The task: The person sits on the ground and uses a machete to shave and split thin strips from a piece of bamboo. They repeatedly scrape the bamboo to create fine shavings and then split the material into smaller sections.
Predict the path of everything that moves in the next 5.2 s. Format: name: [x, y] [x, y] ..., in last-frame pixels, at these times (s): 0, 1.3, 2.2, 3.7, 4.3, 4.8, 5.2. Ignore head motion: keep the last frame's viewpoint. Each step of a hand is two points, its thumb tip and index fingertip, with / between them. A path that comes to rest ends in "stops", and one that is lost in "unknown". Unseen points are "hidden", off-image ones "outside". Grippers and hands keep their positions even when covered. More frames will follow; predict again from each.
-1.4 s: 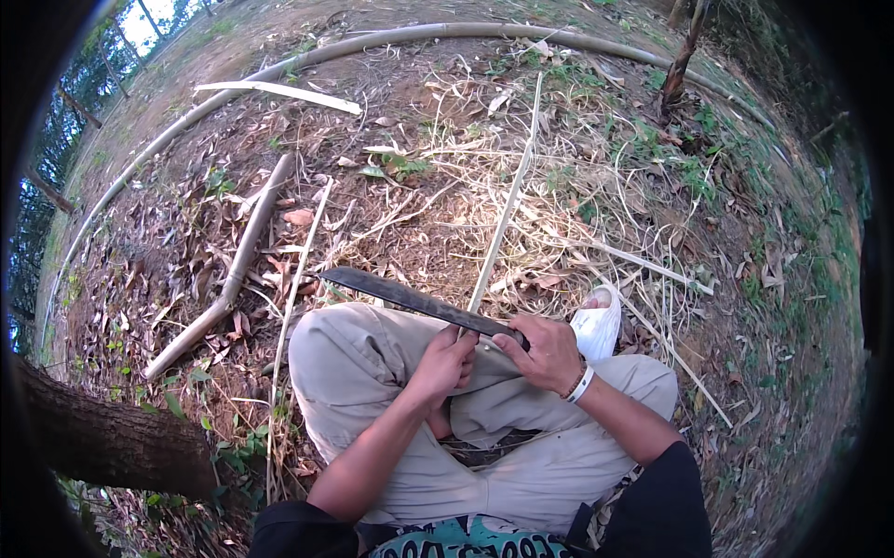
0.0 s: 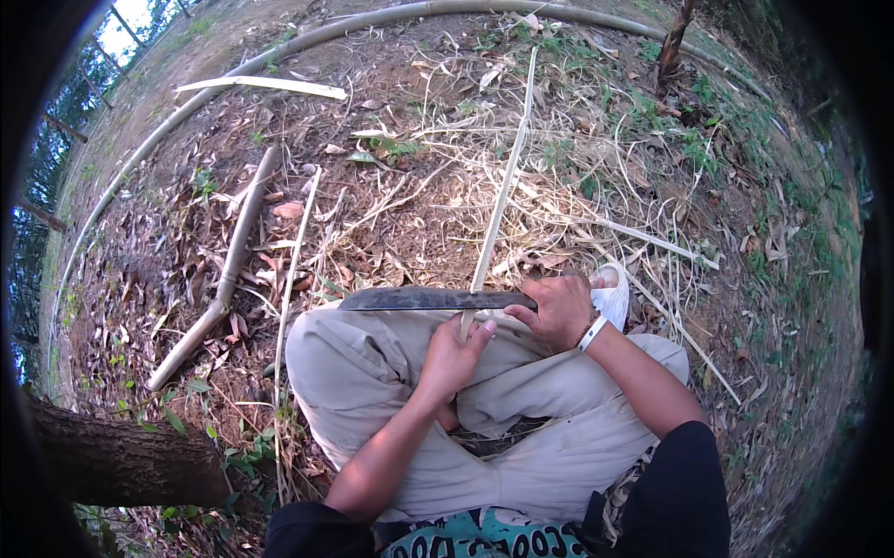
dark machete: [458, 299] [447, 318] [441, 315] [451, 307] [450, 287] [475, 259] [452, 283]
long pale bamboo strip: [504, 195] [505, 203] [502, 205] [495, 198] [487, 201] [498, 203] [488, 210]
left hand: [490, 322]/[479, 336] [470, 324]/[474, 342] [464, 326]/[469, 339] [459, 321]/[463, 336] [449, 318]/[455, 332] [449, 327]/[454, 346] [442, 342]/[446, 363]
right hand: [504, 310]/[538, 302] [491, 334]/[524, 327] [492, 325]/[523, 318] [500, 309]/[529, 313] [498, 305]/[526, 309] [511, 277]/[540, 284] [494, 302]/[522, 302]

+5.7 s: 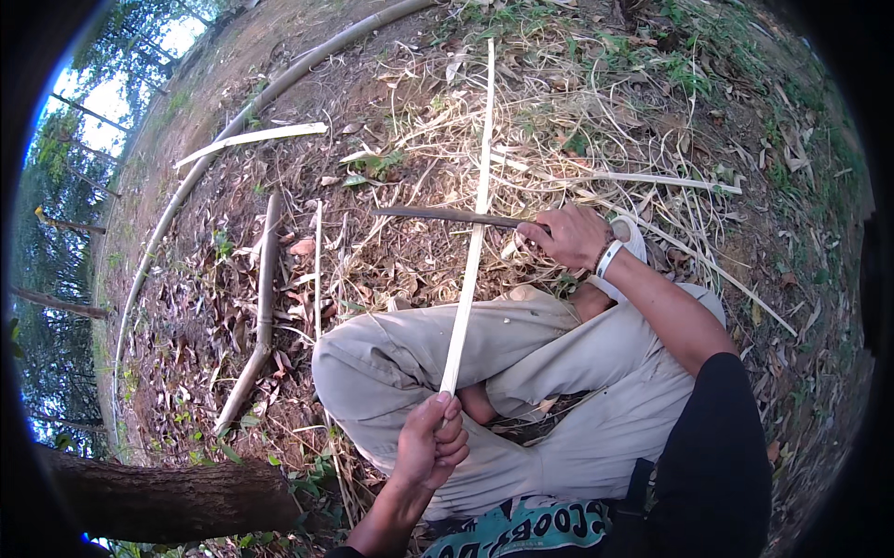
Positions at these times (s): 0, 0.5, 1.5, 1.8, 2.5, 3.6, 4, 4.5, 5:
dark machete: [489, 219] [452, 295] [492, 195] [482, 210] [508, 191] [540, 126] [587, 85] [442, 256] [443, 305]
long pale bamboo strip: [478, 230] [451, 249] [472, 266] [462, 256] [474, 246] [392, 213] [438, 135] [465, 163] [468, 178]
left hand: [443, 392]/[448, 415] [417, 440]/[424, 464] [430, 473]/[436, 500] [423, 464]/[435, 485] [414, 480]/[409, 517] [366, 464]/[383, 484] [437, 255]/[448, 253] [462, 285]/[466, 290] [470, 304]/[478, 317]
right hand: [519, 228]/[548, 237] [501, 269]/[531, 259] [526, 207]/[556, 214] [513, 232]/[539, 238] [535, 204]/[561, 209] [569, 144]/[587, 176] [606, 127]/[603, 167] [495, 269]/[526, 268] [492, 303]/[523, 291]

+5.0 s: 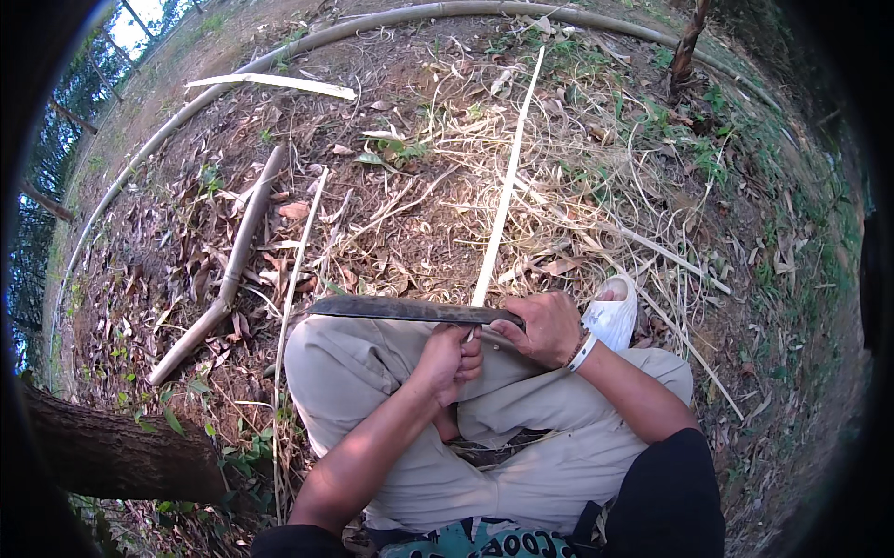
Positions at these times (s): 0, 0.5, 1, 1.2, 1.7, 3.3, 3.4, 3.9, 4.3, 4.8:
dark machete: [440, 312] [458, 299] [485, 253] [470, 280] [494, 253] [499, 238] [524, 210] [520, 202] [484, 257] [496, 235]
long pale bamboo strip: [506, 195] [497, 195] [492, 200] [495, 205] [498, 199] [480, 276] [487, 276] [475, 276] [473, 265] [448, 284]
left hand: [468, 319]/[474, 335] [458, 321]/[463, 344] [455, 314]/[458, 338] [454, 322]/[455, 344] [451, 318]/[452, 345] [396, 492]/[397, 509] [398, 494]/[398, 510] [386, 487]/[396, 508] [378, 470]/[380, 483] [356, 526]/[352, 532]
right hand: [492, 324]/[521, 320] [506, 314]/[533, 315] [520, 280]/[546, 285] [515, 300]/[538, 303] [523, 272]/[546, 282] [534, 256]/[553, 256] [541, 243]/[561, 248] [546, 229]/[567, 240] [515, 272]/[541, 268] [527, 255]/[547, 258]

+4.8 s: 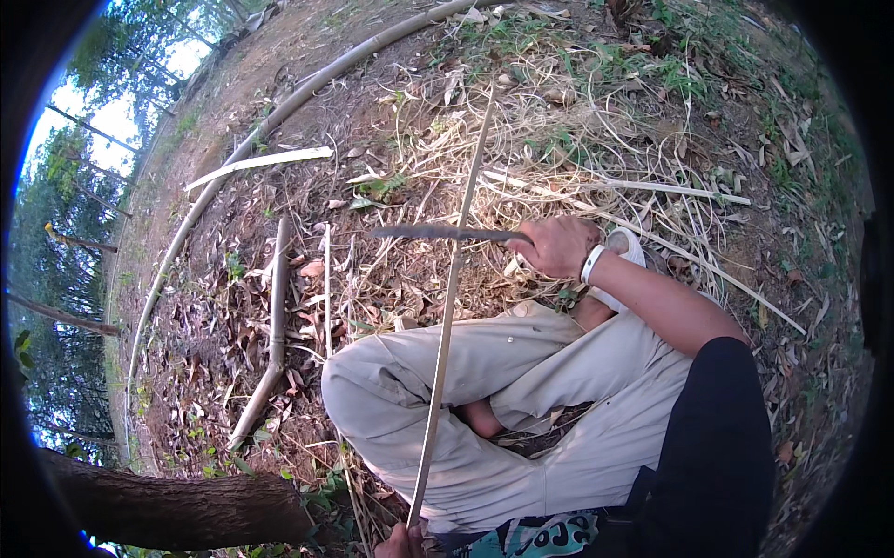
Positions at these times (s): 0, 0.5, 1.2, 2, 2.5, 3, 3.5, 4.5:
dark machete: [479, 234] [516, 168] [664, 139] [474, 240] [452, 307] [528, 175] [450, 307] [444, 310]
long pale bamboo strip: [451, 293] [478, 292] [535, 304] [484, 193] [479, 195] [478, 206] [484, 205] [473, 204]
left hand: [415, 530]/[415, 537] [407, 553]/[406, 553] outside [463, 295]/[481, 300] [478, 308]/[486, 314] [465, 316]/[477, 328] [476, 302]/[486, 310] [470, 302]/[479, 313]
right hand: [511, 242]/[536, 238] [551, 186]/[570, 190] [660, 144]/[667, 164] [523, 257]/[545, 266] [498, 311]/[524, 305] [550, 205]/[567, 217] [496, 311]/[524, 299] [491, 312]/[520, 300]

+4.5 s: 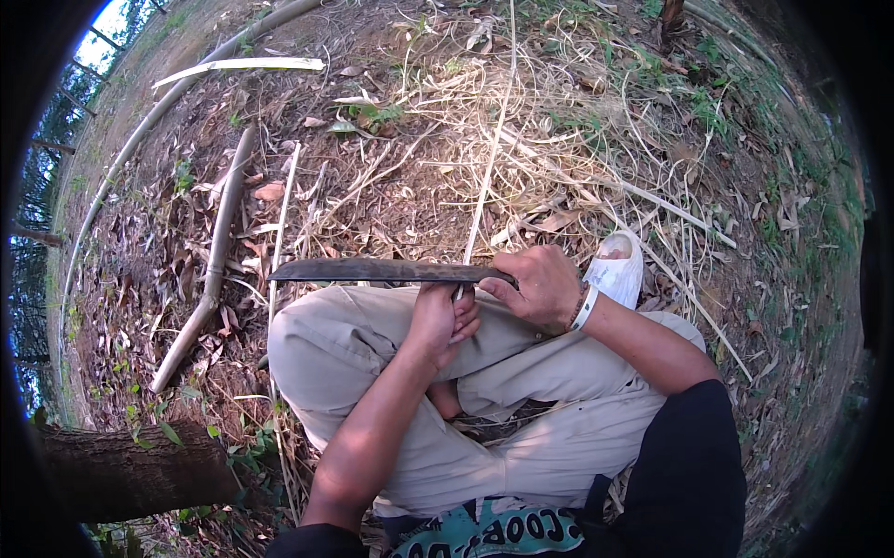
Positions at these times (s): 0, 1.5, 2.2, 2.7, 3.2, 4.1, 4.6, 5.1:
dark machete: [426, 272] [534, 170] [592, 137] [595, 146] [564, 169] [562, 111] [527, 182] [566, 136]
long pale bamboo strip: [492, 160] [503, 227] [479, 236] [478, 233] [485, 239] [496, 212] [523, 185] [542, 166]
left hand: [457, 269]/[468, 285] [403, 430]/[411, 457] [366, 504]/[365, 490] [397, 475]/[386, 459] [410, 476]/[407, 465] [460, 406]/[493, 379] [541, 317]/[544, 307] [405, 166]/[405, 160]
right hand: [482, 287]/[512, 279] [564, 197]/[584, 206] [604, 167]/[615, 187] [608, 160]/[619, 192] [577, 180]/[597, 204] [574, 195]/[572, 223] [526, 259]/[538, 252] [543, 221]/[554, 209]

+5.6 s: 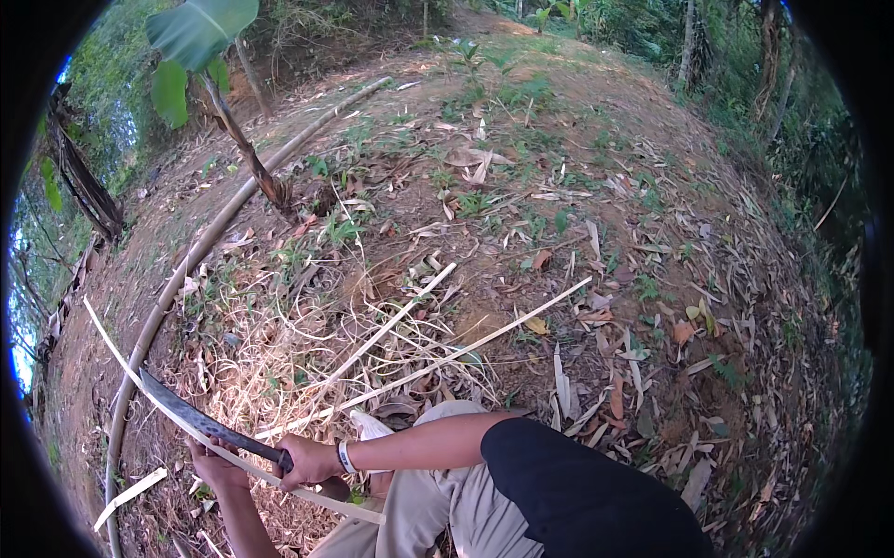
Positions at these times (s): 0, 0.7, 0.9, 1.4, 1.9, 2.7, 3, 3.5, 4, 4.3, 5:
dark machete: [237, 439] [287, 435] [275, 454] [273, 492] [275, 492] [250, 480] [265, 431] [274, 444] [250, 410] [257, 417] [281, 467]
long pale bamboo strip: [203, 438] [154, 523] [141, 541] [141, 527] [133, 530] outside outside outside outside [162, 538] [220, 531]
left hand: [186, 440]/[205, 435] [168, 516]/[167, 511] [165, 530]/[164, 525] [170, 521]/[170, 515] [173, 522]/[173, 518] [200, 517]/[198, 512] [198, 526]/[195, 519] [187, 530]/[182, 522] [182, 532]/[179, 525] [198, 520]/[196, 513] [230, 495]/[216, 490]
right hand: [283, 490]/[280, 476] [308, 460]/[323, 455] [307, 473]/[317, 462] [301, 505]/[304, 492] [304, 498]/[307, 489] [292, 491]/[288, 479] [305, 450]/[304, 441] [310, 459]/[311, 452] [285, 438]/[268, 418] [289, 464]/[283, 440] [313, 490]/[314, 479]

